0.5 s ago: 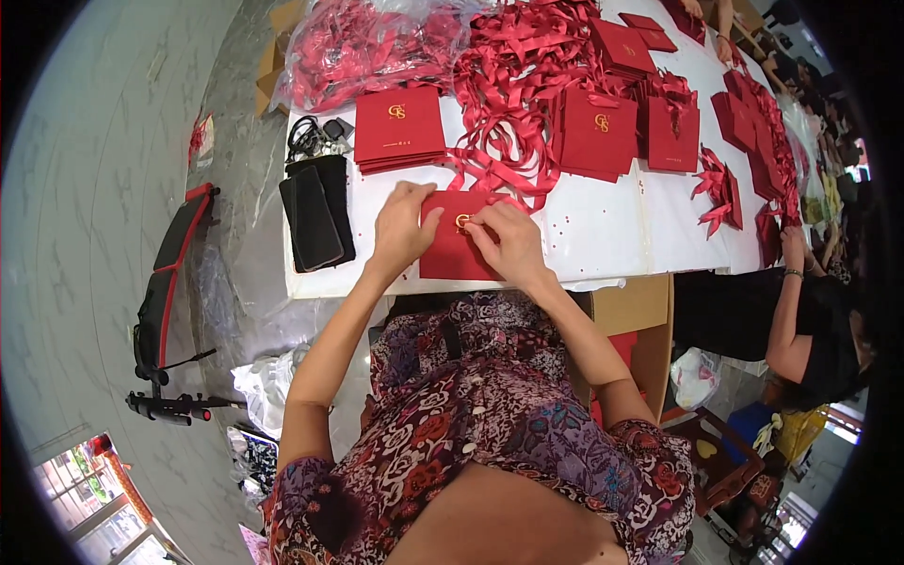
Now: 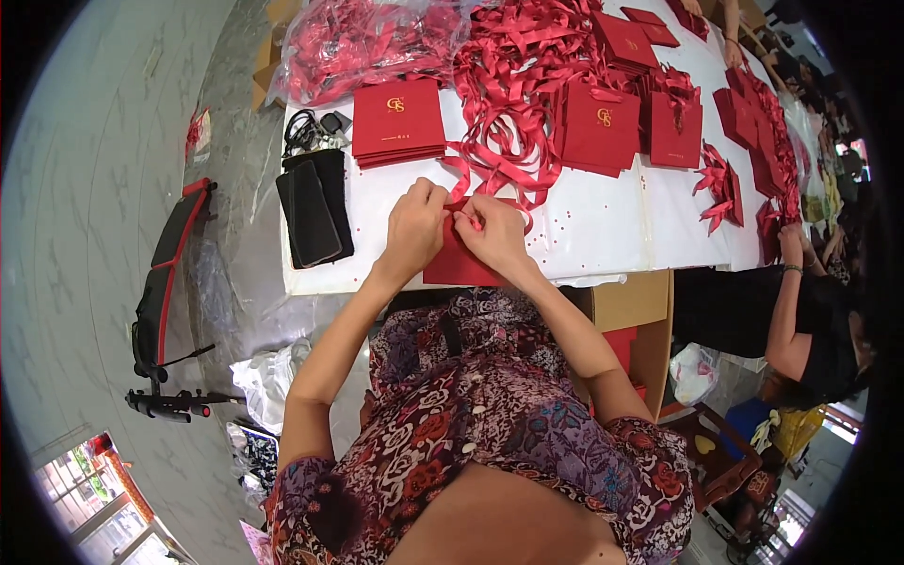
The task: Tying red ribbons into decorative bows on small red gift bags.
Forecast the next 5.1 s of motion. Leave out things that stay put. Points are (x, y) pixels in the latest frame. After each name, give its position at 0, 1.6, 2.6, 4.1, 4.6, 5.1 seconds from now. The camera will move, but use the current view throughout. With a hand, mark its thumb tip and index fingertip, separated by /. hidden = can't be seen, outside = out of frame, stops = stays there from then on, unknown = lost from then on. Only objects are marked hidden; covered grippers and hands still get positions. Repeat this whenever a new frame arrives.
red gift bag with gold logo: (465, 247) (466, 261) (473, 264) (581, 144) (602, 146) (606, 151)
red gift bag with gold logo: (397, 116) (397, 116) (397, 116) (397, 116) (392, 117) (433, 207)
red satin ribbon: (476, 219) (464, 214) (467, 210) (602, 108) (619, 104) (619, 104)
left hand: (444, 212)/(445, 198) (450, 222)/(445, 215) (451, 203)/(455, 194) (509, 196)/(489, 155) (404, 164)/(406, 127) (435, 254)/(451, 234)
right hand: (460, 216)/(471, 218) (473, 167)/(472, 171) (466, 191)/(468, 189) (602, 168)/(613, 155) (611, 158)/(640, 154) (517, 216)/(520, 214)

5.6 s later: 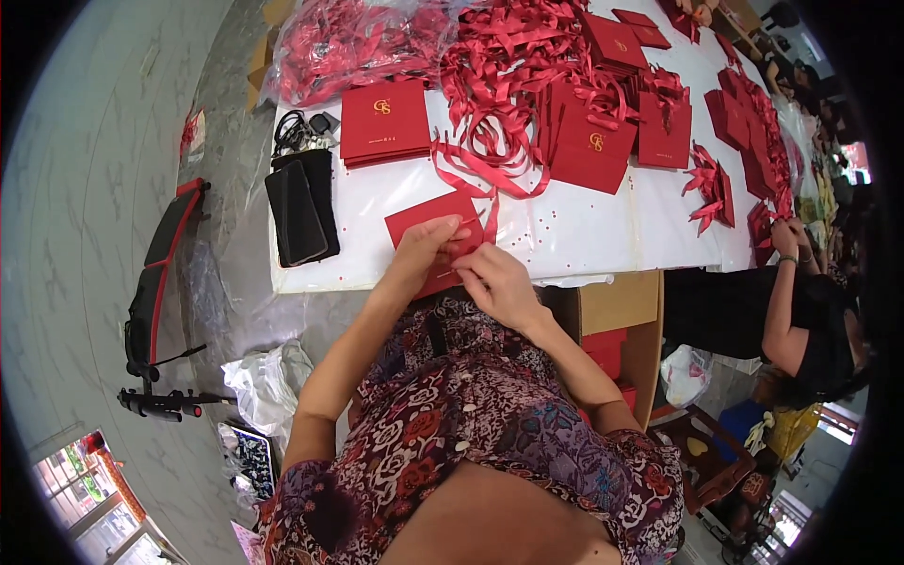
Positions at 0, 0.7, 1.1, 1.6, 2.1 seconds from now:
red satin ribbon: (490, 226) (491, 254) (468, 273) (449, 247) (442, 261)
left hand: (454, 221)/(465, 222) (438, 215)/(431, 202) stops
right hand: (467, 271)/(465, 262) (501, 200)/(512, 198) (496, 214)/(500, 209) (461, 217)/(468, 212) (457, 217)/(464, 214)

